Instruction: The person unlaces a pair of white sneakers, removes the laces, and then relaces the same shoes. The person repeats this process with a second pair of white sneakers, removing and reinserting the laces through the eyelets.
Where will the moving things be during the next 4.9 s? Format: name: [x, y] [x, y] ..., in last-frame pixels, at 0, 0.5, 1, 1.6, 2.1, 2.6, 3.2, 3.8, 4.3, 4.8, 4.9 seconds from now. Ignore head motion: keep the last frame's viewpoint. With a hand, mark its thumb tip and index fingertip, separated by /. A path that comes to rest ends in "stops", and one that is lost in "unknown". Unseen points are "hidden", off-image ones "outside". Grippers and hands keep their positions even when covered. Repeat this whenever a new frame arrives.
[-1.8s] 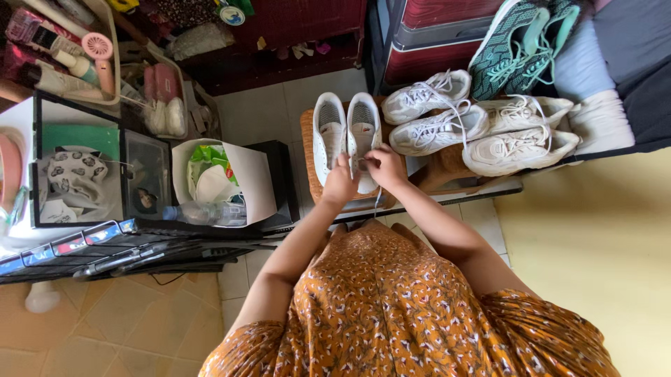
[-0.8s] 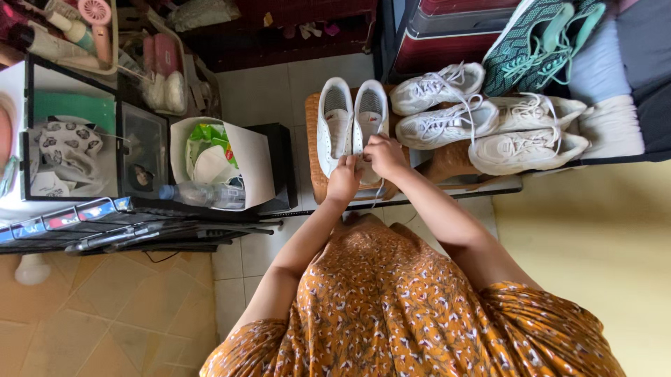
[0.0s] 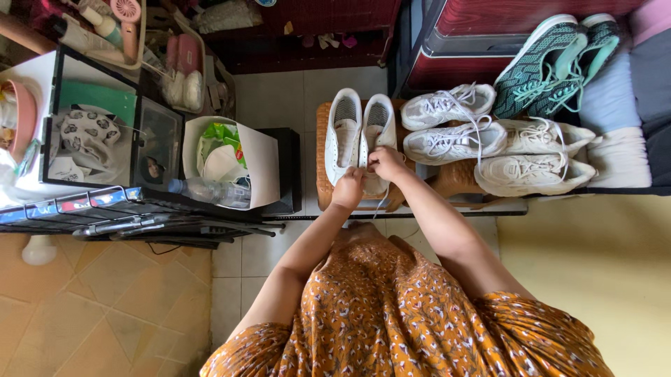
white sneaker: [379, 139] [380, 142] [381, 142] [370, 144] [374, 142] [374, 143] [362, 130] stops
white shoelace: [370, 175] [373, 174] [304, 156] [337, 171] [361, 175] [362, 180] [366, 180] [354, 167] [359, 167] stops
left hand: [364, 178]/[361, 174] [362, 183]/[364, 175] [227, 144]/[235, 142] [329, 193]/[327, 185] [353, 172]/[353, 171] [357, 177]/[346, 174] [356, 179]/[352, 182] [348, 178]/[345, 175] [351, 160]/[345, 153] [353, 163]/[347, 165] [350, 170]/[344, 172]
right hand: [370, 169]/[371, 164] [378, 177]/[372, 159] [371, 179]/[371, 150] [366, 178]/[367, 164] [369, 179]/[373, 165] [372, 176]/[372, 162] [371, 165]/[372, 162] [360, 177]/[368, 148] [372, 167]/[365, 145] [360, 176]/[360, 151] [360, 175]/[360, 152]

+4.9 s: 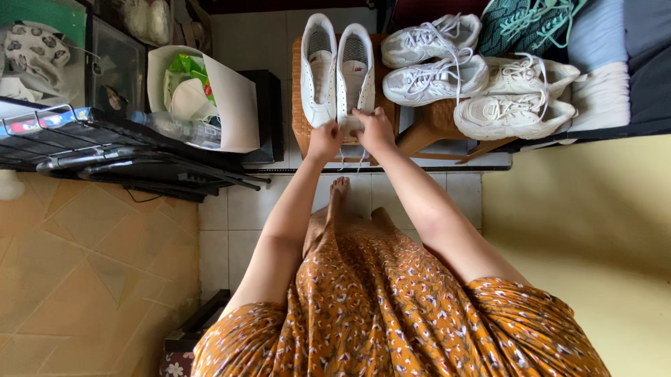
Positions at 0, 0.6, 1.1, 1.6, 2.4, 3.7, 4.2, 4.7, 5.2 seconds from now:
white sneaker: [355, 80] [353, 90] [358, 90] [368, 105] [377, 113] [373, 108] [375, 101] stops
white shoelace: [351, 132] [341, 135] [352, 142] [363, 135] [417, 102] [356, 150] [356, 142] [355, 144] [448, 96]
left hand: [342, 130]/[335, 132] [333, 161]/[334, 158] [341, 127]/[335, 124] [365, 130]/[369, 120] [372, 150]/[364, 99] [348, 132]/[347, 129] [354, 129]/[349, 128] [361, 108]/[349, 114] [356, 110]/[350, 113]
right hand: [352, 135]/[353, 110] [352, 137]/[352, 111] [363, 126]/[371, 118] [369, 118]/[371, 111] [462, 41]/[461, 29] [364, 127]/[364, 122] [363, 128]/[363, 122] [364, 133]/[364, 118] [598, 41]/[575, 39]

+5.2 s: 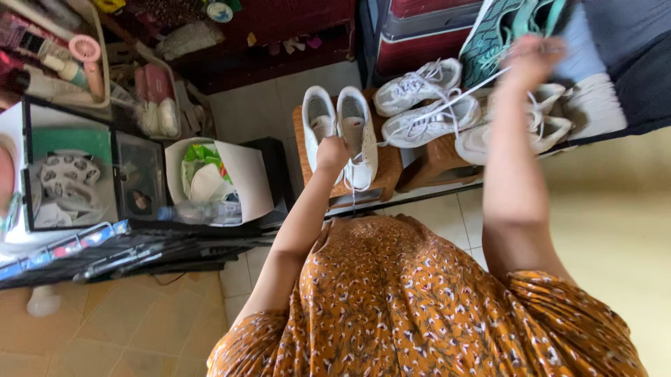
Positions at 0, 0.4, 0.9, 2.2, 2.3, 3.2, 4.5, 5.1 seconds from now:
white shoelace: [428, 113] [351, 168] [364, 131] [354, 166] [354, 167] [362, 157] [337, 180] [395, 202]
left hand: [347, 145]/[342, 149] [345, 146]/[339, 148] [345, 148]/[340, 151] [351, 165]/[349, 167] [351, 166]/[349, 168] [366, 171]/[349, 170] [360, 180]/[357, 176] [364, 230]/[367, 225]
right hand: [550, 35]/[529, 38] [355, 152]/[359, 152] [389, 88]/[390, 83] [361, 164]/[359, 163] [362, 165]/[360, 165] [364, 155]/[360, 150] [367, 161]/[362, 162] [464, 151]/[457, 149]

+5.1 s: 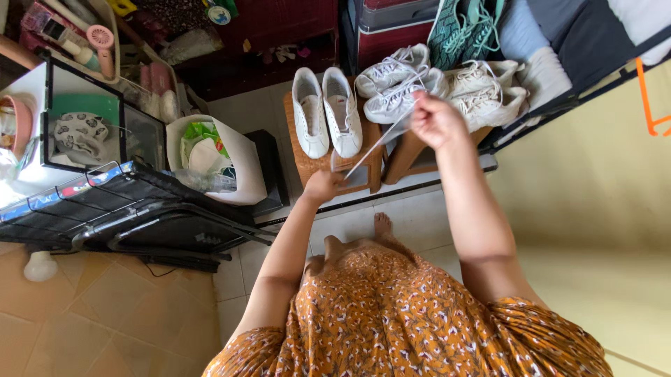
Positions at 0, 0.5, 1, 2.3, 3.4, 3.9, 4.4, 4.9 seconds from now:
white shoelace: [369, 152] [412, 140] [394, 154] [363, 158] [337, 133] [347, 141] [330, 122] [324, 122]
left hand: [343, 184]/[346, 181] [336, 190]/[341, 188] [344, 150]/[351, 136] [347, 134]/[346, 135] [343, 126]/[345, 116] [337, 126]/[338, 121] [319, 125]/[317, 120] [340, 157]/[336, 161]
right hand: [422, 97]/[417, 96] [539, 57]/[531, 55] [406, 98]/[403, 97] [356, 132]/[353, 118] [356, 137]/[349, 114] [365, 130]/[349, 121] [354, 135]/[341, 125] [353, 125]/[348, 125]

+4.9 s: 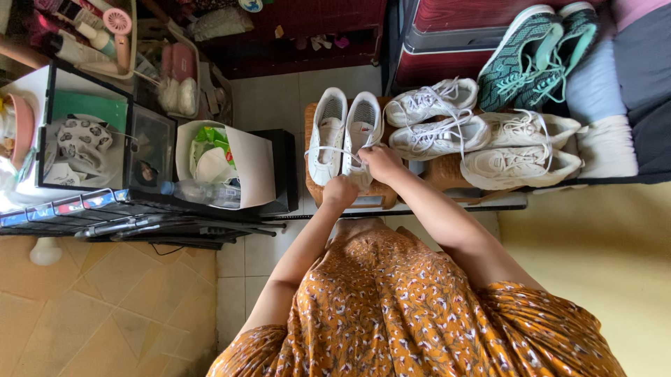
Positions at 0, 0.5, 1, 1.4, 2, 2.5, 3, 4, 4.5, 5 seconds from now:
white shoelace: [340, 152] [354, 162] [341, 147] [349, 162] [357, 164] [411, 143] [438, 176] [418, 246] [424, 239] [376, 179]
left hand: [353, 186]/[348, 187] [353, 158]/[353, 159] [315, 133]/[311, 128] [331, 159]/[333, 147] [344, 175]/[345, 170] [326, 174]/[331, 167] [291, 198]/[284, 185] [384, 257]/[390, 259] [413, 251]/[418, 244] [362, 157]/[367, 155]
right hand: [372, 160]/[366, 159] [367, 161]/[362, 156] [372, 163]/[362, 162] [368, 157]/[359, 152] [367, 161]/[371, 166] [510, 119]/[502, 120] [644, 181]/[615, 191] [524, 218]/[522, 218] [530, 145]/[524, 146] [384, 160]/[387, 157]

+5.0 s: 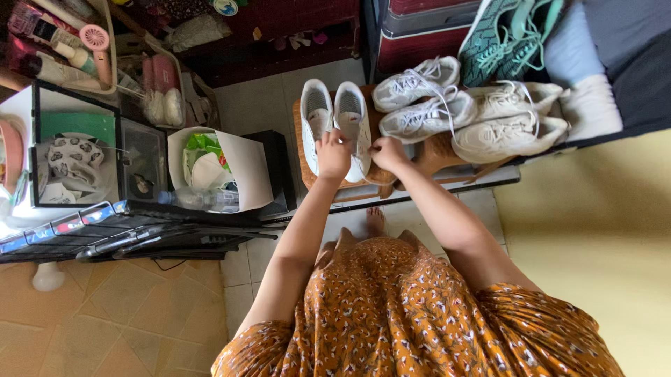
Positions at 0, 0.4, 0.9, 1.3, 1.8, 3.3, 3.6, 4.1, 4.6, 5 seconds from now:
white sneaker: [352, 131] [351, 136] [350, 136] [350, 139] [348, 139] [346, 137] [346, 139] [347, 138] [347, 141] [347, 147]
white shoelace: [362, 170] [365, 185] [363, 181] [343, 152] [338, 157] [331, 141] [340, 158] [343, 155] [332, 164] [328, 178]
left hand: [346, 149]/[351, 146] [354, 158]/[355, 153] [353, 158]/[354, 155] [313, 126]/[313, 124] [320, 138]/[317, 133] [346, 162]/[346, 158] [337, 152]/[343, 145] [334, 134]/[336, 132] [297, 176]/[294, 173] [287, 206]/[285, 204]
right hand: [368, 150]/[371, 148] [366, 154]/[368, 152] [364, 156]/[358, 139] [360, 149]/[360, 151] [364, 149]/[353, 148] [356, 153]/[355, 154] [362, 148]/[352, 141] [358, 144]/[357, 150] [359, 160]/[351, 159] [353, 170]/[354, 167]

